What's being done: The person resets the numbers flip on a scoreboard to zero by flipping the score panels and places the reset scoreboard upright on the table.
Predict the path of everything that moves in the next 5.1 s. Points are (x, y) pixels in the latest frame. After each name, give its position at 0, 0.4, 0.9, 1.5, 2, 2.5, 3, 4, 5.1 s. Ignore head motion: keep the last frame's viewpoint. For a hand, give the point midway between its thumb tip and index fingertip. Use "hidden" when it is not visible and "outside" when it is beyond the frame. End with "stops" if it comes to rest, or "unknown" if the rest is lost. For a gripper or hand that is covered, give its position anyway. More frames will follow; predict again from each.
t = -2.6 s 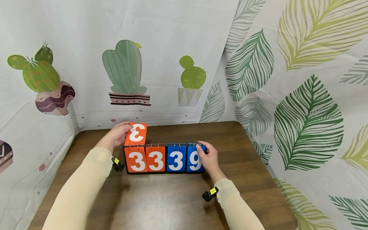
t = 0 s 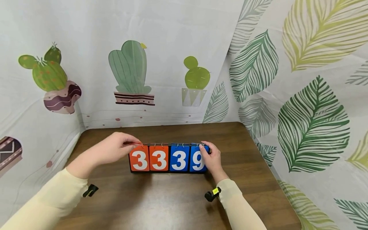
orange flip card with 3 and 2: (137, 144) (137, 149) (137, 156) (137, 159) stops
left hand: (135, 146) (137, 155) (136, 163) (140, 169) (141, 173) (138, 175) (140, 173) (146, 157) (133, 132)

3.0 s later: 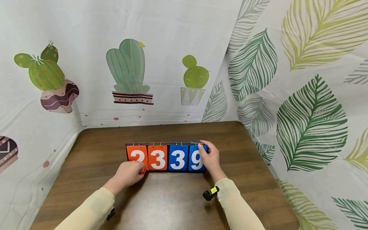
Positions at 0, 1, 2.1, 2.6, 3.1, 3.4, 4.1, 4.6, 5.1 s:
orange flip card with 2 and 1: hidden hidden hidden hidden hidden hidden (139, 135) (138, 129) (138, 127)
left hand: (138, 173) (144, 157) (132, 131) (136, 139) (136, 142) (134, 140) (132, 125) (133, 117) (136, 117)

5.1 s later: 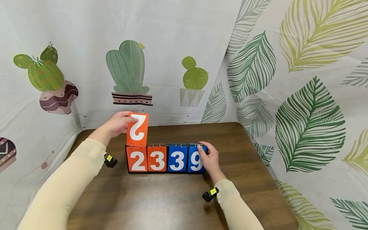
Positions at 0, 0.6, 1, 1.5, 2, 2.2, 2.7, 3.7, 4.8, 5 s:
orange flip card with 2 and 1: (137, 128) (135, 133) (135, 137) (136, 146) (134, 155) (135, 158) stops
left hand: (136, 118) (133, 128) (132, 132) (135, 147) (136, 163) (138, 169) (140, 172) (141, 174) (148, 159) (142, 140)

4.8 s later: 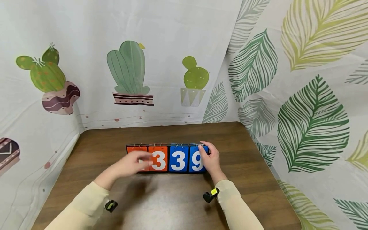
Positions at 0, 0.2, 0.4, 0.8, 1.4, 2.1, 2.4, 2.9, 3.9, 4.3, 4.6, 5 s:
orange flip card with 1 and 0: hidden hidden hidden hidden hidden hidden (139, 143) (139, 136) (137, 129) (135, 131) (134, 134) (134, 138)
left hand: (149, 158) (143, 140) (136, 131) (138, 141) (132, 146) (136, 145) (135, 139) (134, 128) (134, 122) (133, 126) (132, 130) (132, 133)

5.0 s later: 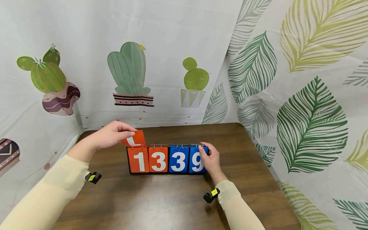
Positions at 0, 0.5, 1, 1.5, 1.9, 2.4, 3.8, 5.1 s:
orange flip card with 1 and 0: (135, 139) (136, 145) (137, 153) (137, 158) (139, 160) (139, 159) (139, 159) (142, 161)
left hand: (133, 134) (134, 146) (136, 161) (140, 170) (144, 174) (145, 173) (143, 175) (157, 136)

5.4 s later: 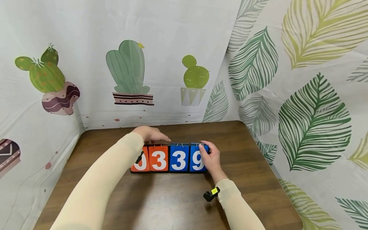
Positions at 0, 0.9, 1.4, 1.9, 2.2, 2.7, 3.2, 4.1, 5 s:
orange flip card with 3: hidden hidden (161, 141) (161, 131) (161, 129) (160, 129) (160, 131) (158, 135) (158, 130)
left hand: (162, 140) (163, 139) (160, 134) (158, 120) (159, 119) (159, 119) (158, 125) (155, 135) (151, 138)

